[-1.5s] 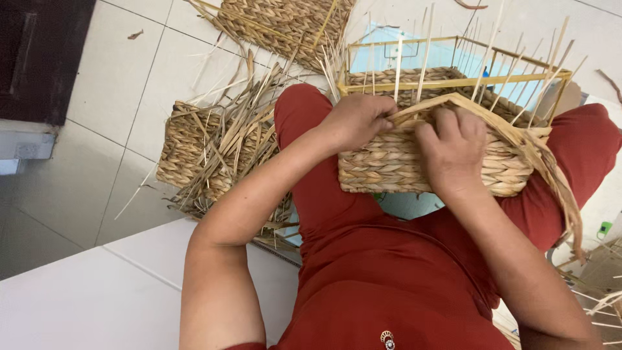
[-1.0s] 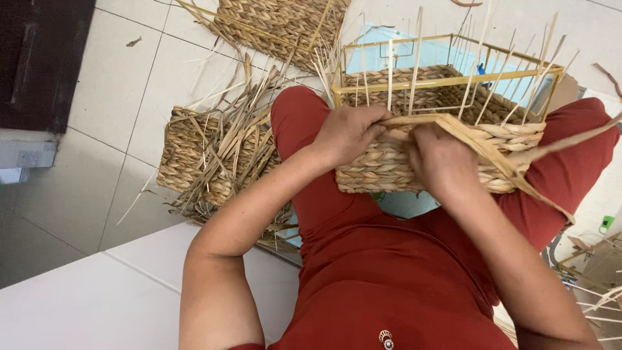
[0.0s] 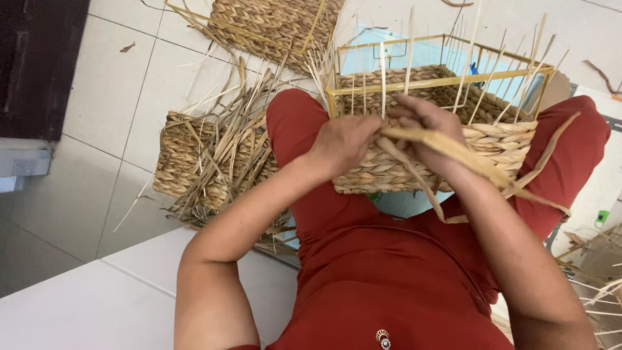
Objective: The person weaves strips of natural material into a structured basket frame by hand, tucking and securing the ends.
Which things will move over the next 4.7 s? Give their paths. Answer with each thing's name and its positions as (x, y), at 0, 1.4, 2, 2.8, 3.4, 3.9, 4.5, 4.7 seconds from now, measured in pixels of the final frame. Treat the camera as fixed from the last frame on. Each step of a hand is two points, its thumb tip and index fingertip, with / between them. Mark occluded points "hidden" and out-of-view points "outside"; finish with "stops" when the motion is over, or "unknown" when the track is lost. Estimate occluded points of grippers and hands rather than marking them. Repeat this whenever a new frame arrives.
wide dried water hyacinth strip: (466, 157) (504, 176) (513, 164) (487, 151) (516, 162) (463, 168) (482, 183) (467, 151)
thin dried strip with brown tip: (471, 214) (547, 192) hidden hidden hidden (555, 144) (514, 140) (545, 168)
left hand: (380, 129)/(376, 130) (400, 119)/(398, 120) (397, 125)/(395, 122) (393, 144)/(403, 120) (410, 120)/(403, 117) (407, 127)/(401, 130) (406, 122)/(403, 121) (410, 122)/(406, 115)
right hand: (402, 117)/(398, 102) (415, 156)/(427, 145) (414, 137)/(421, 126) (405, 126)/(401, 120) (474, 147)/(483, 104) (450, 133)/(451, 117) (469, 133)/(477, 130) (431, 155)/(442, 151)

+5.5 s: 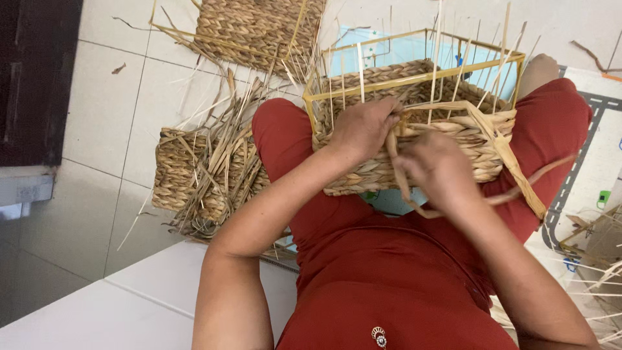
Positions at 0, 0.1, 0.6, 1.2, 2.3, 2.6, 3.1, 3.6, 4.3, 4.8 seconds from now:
woven basket with yellow wire frame: (413, 115) (410, 117) (410, 114) (404, 105) (406, 114) (404, 113) (403, 115) (400, 120) stops
wide dried water hyacinth strip: (491, 131) (493, 139) (459, 194) (463, 161) (463, 166) (462, 197) (433, 224) (476, 133) (515, 119) (498, 149)
thin dried strip with brown tip: (466, 206) (464, 209) (469, 208) (473, 197) (473, 208) (482, 208) (475, 213) (459, 216) stops
left hand: (398, 118)/(396, 115) (397, 121)/(398, 119) (378, 126)/(376, 122) (386, 108)/(385, 113) (389, 115)/(384, 112) (391, 111)/(382, 111) (385, 113)/(378, 114) (338, 125)/(333, 121) (404, 95)/(403, 98) (403, 126)/(399, 127)
right hand: (394, 167)/(408, 163) (417, 141)/(424, 140) (395, 142)/(401, 131) (405, 124)/(409, 116) (449, 114)/(454, 111) (424, 117)/(433, 118) (455, 113)/(462, 113) (554, 110)/(565, 114) outside (401, 162)/(407, 159)

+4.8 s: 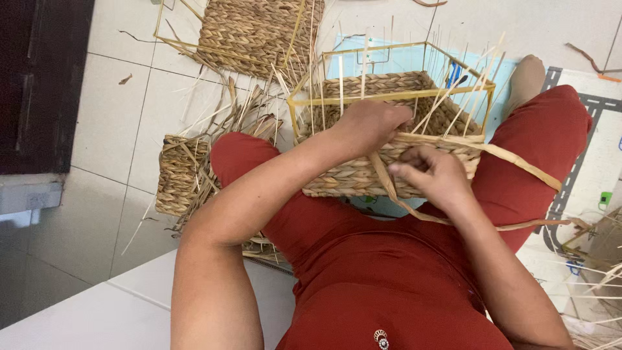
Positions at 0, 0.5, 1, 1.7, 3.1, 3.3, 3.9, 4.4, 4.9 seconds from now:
wide dried water hyacinth strip: (491, 150) (492, 139) (505, 144) (467, 151) (430, 165) (416, 158) (447, 128) (425, 174) (499, 108)
thin dried strip with brown tip: (447, 221) (402, 167) (416, 170) (436, 174) (506, 139) (494, 144) hidden hidden (475, 185)
left hand: (397, 128)/(393, 129) (391, 120)/(404, 118) (397, 132)/(396, 129) (400, 131)/(398, 128) (409, 121)/(404, 123) (403, 121)/(395, 126) (419, 129)/(412, 132) (413, 112)/(409, 113) (422, 120)/(416, 121)
right hand: (396, 164)/(402, 161) (395, 164)/(402, 158) (423, 116)/(424, 109) (409, 130)/(406, 136) (429, 128)/(428, 116) (426, 130)/(428, 125) (444, 133)/(444, 125) (428, 152)/(427, 143) (563, 111)/(604, 73)

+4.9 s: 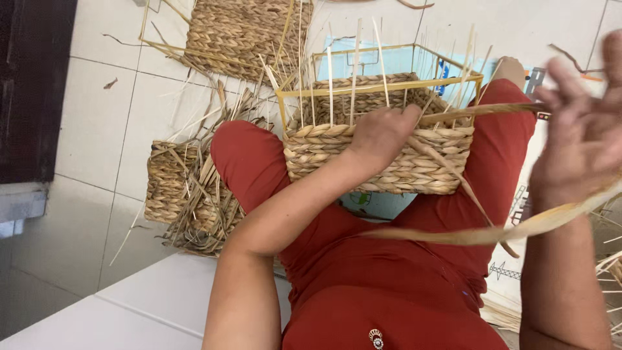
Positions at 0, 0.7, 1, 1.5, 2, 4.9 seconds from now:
woven basket with yellow wire frame: (377, 121) (372, 119) (371, 121) (373, 121) (374, 117) (406, 115)
wide dried water hyacinth strip: (486, 109) (491, 130) (487, 138) (514, 155) hidden hidden
thin dried strip with brown tip: (462, 180) (462, 180) (456, 187) (448, 198) (493, 115) hidden
left hand: (411, 121)/(405, 122) (428, 132)/(415, 120) (421, 129)/(419, 128) (420, 121)/(424, 120) (428, 119)/(426, 120) (216, 168)/(219, 167)
right hand: (547, 111)/(585, 73) (534, 127)/(534, 122) (438, 139)/(445, 131) (432, 148)/(429, 129) (454, 127)/(457, 112) (503, 127)/(504, 122)

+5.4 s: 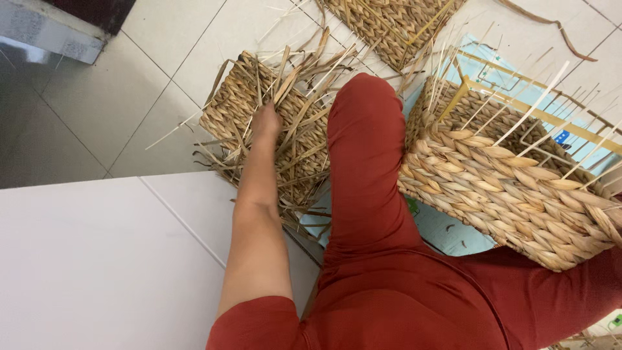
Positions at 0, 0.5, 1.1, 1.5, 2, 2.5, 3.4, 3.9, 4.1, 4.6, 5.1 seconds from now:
woven basket with yellow wire frame: (515, 159) (516, 157) (532, 163) (532, 163) (532, 163) (521, 161) (497, 155) (498, 150) (495, 151) (497, 152) (493, 154)
long dried water hyacinth strip: hidden (287, 108) (413, 145) (535, 196) outside (613, 204) outside (568, 240) outside outside outside
left hand: (274, 113)/(272, 104) (288, 121)/(279, 123) (450, 189)/(450, 185) (425, 133)/(430, 128) (615, 234)/(603, 227) (579, 209)/(577, 208) (584, 199)/(582, 195) (592, 185)/(583, 182) (576, 184)/(573, 185) (599, 190)/(600, 186) (595, 205)/(585, 200)

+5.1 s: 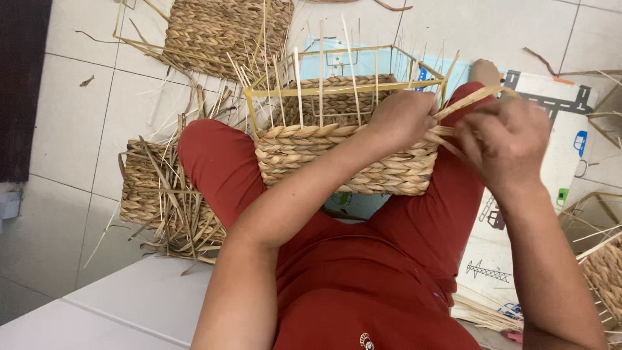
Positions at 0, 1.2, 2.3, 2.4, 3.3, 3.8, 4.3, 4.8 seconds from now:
woven basket with yellow wire frame: (345, 122) (345, 121) (345, 126) (346, 127) (342, 127) (339, 131) (362, 148) (415, 146)
long dried water hyacinth strip: (476, 96) (474, 74) (481, 118) (482, 127) (529, 104) (529, 115) (508, 123) (420, 129)
left hand: (435, 123)/(429, 122) (434, 127)/(438, 119) (432, 135)/(443, 101) (432, 135)/(436, 109) (455, 112)/(460, 111) (433, 131)/(432, 130) (406, 159)/(400, 157) (318, 147)/(323, 147)
right hand: (462, 121)/(469, 123) (454, 122)/(460, 92) (465, 117)/(475, 107) (495, 89)/(500, 99) (589, 94)/(524, 112) (459, 109)/(466, 116) (509, 109)/(516, 98) (533, 121)/(528, 132)

